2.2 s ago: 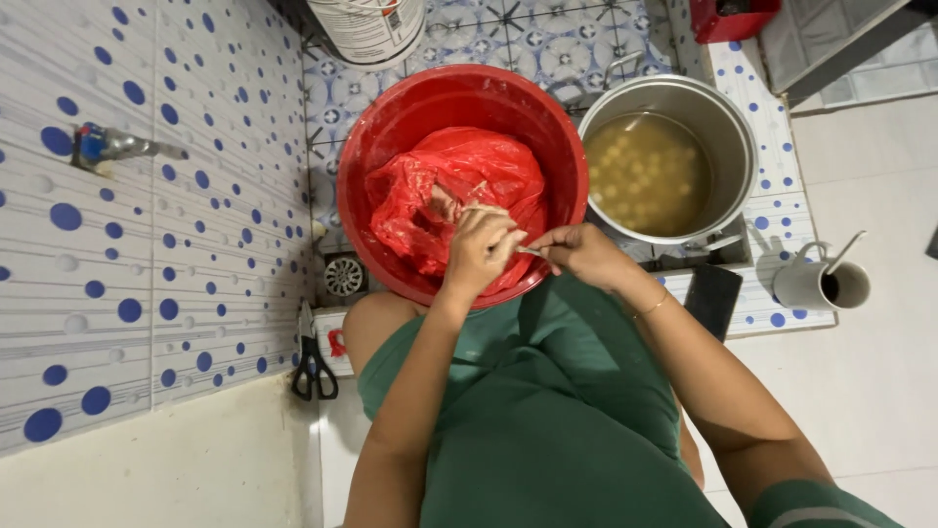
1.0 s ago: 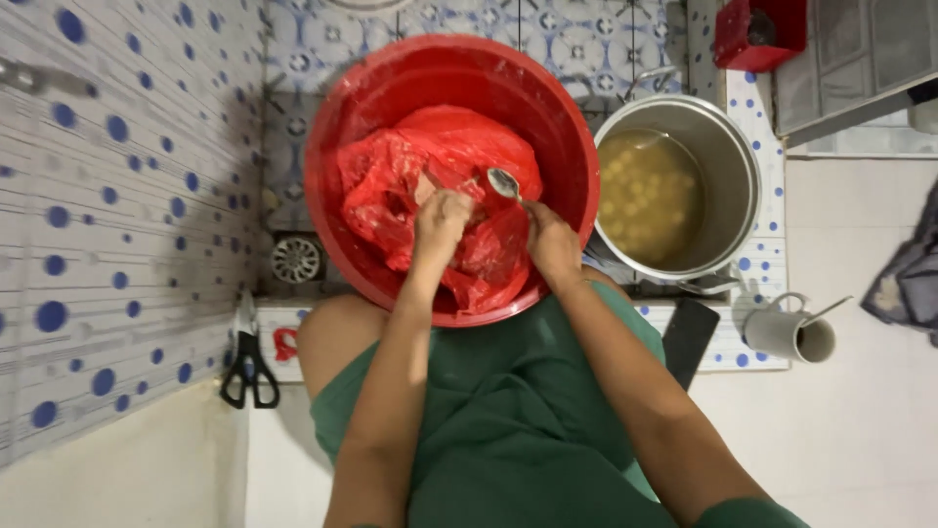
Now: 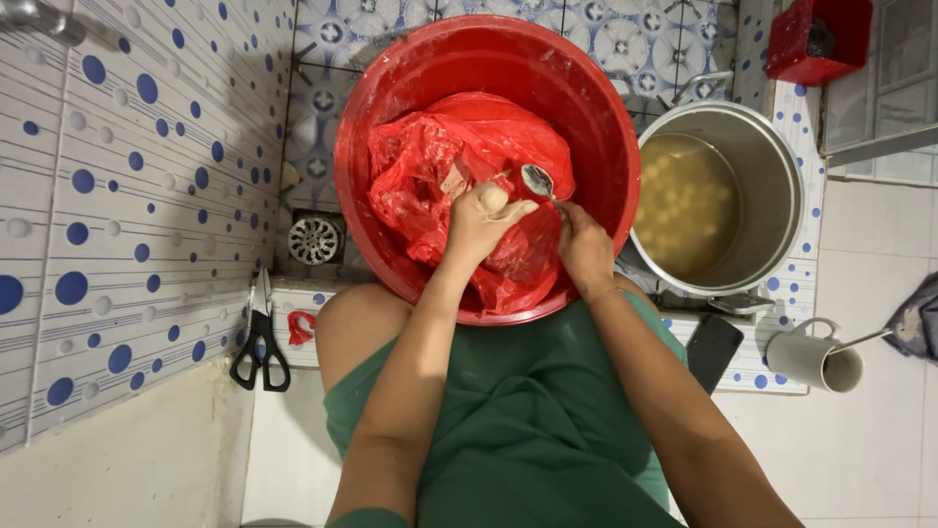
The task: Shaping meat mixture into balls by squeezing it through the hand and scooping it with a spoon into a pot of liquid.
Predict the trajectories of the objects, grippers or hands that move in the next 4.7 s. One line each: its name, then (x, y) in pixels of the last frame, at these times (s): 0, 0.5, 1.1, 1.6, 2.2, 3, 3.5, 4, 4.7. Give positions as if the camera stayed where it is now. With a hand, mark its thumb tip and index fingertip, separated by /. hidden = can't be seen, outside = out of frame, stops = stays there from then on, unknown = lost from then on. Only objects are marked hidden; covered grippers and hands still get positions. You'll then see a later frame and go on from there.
metal spoon: (548, 192) (546, 193) (545, 192) (544, 192) (543, 194) (542, 195) (548, 190) (521, 199) (504, 212)
left hand: (532, 203)/(506, 207) (533, 209)/(523, 201) (524, 207)/(492, 222) (534, 211)/(520, 195) (533, 208)/(503, 214) (527, 218)/(515, 213) (519, 195)/(513, 213) (524, 220)/(509, 208) (508, 211)/(501, 215)
right hand: (566, 219)/(556, 206) (564, 220)/(555, 207) (563, 217)/(555, 208) (562, 219)/(554, 207) (560, 219)/(552, 207) (560, 220)/(552, 209) (568, 220)/(557, 205) (556, 232)/(538, 213) (533, 243)/(516, 226)

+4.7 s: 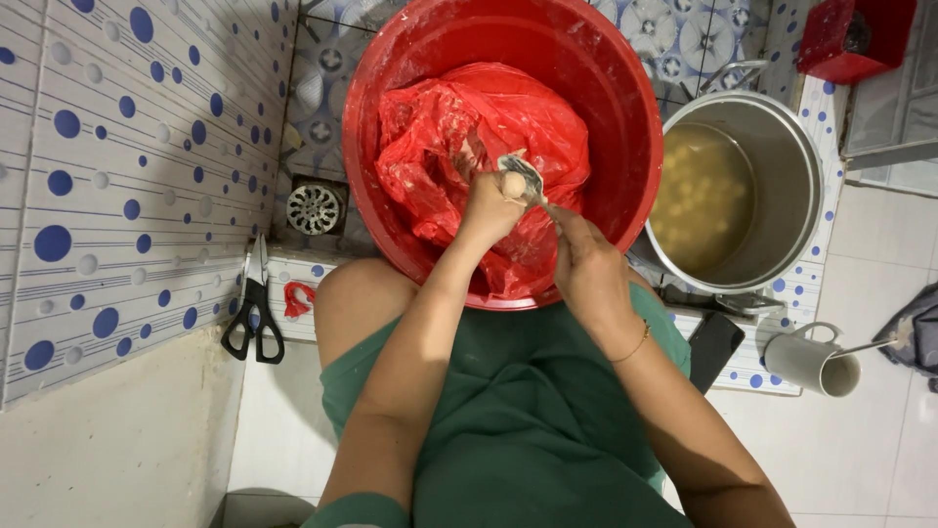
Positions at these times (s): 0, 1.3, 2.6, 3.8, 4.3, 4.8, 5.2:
metal spoon: (536, 195) (707, 224) (555, 240) (532, 249) (522, 242) (510, 253) (522, 240)
handful of pale meat mixture: (504, 195) hidden (512, 229) (497, 224) (502, 205) (496, 203) (504, 206)
small pale meatball: (513, 185) (698, 211) hidden hidden hidden hidden hidden
left hand: (534, 193)/(526, 197) (535, 211)/(527, 213) (545, 178)/(521, 189) (496, 153)/(491, 185) (486, 166)/(507, 178) (469, 154)/(502, 170) (487, 167)/(510, 183)
right hand: (563, 232)/(547, 211) (717, 248)/(712, 238) (570, 283)/(561, 256) (550, 283)/(539, 267) (543, 288)/(534, 259) (548, 301)/(537, 273) (551, 275)/(541, 259)

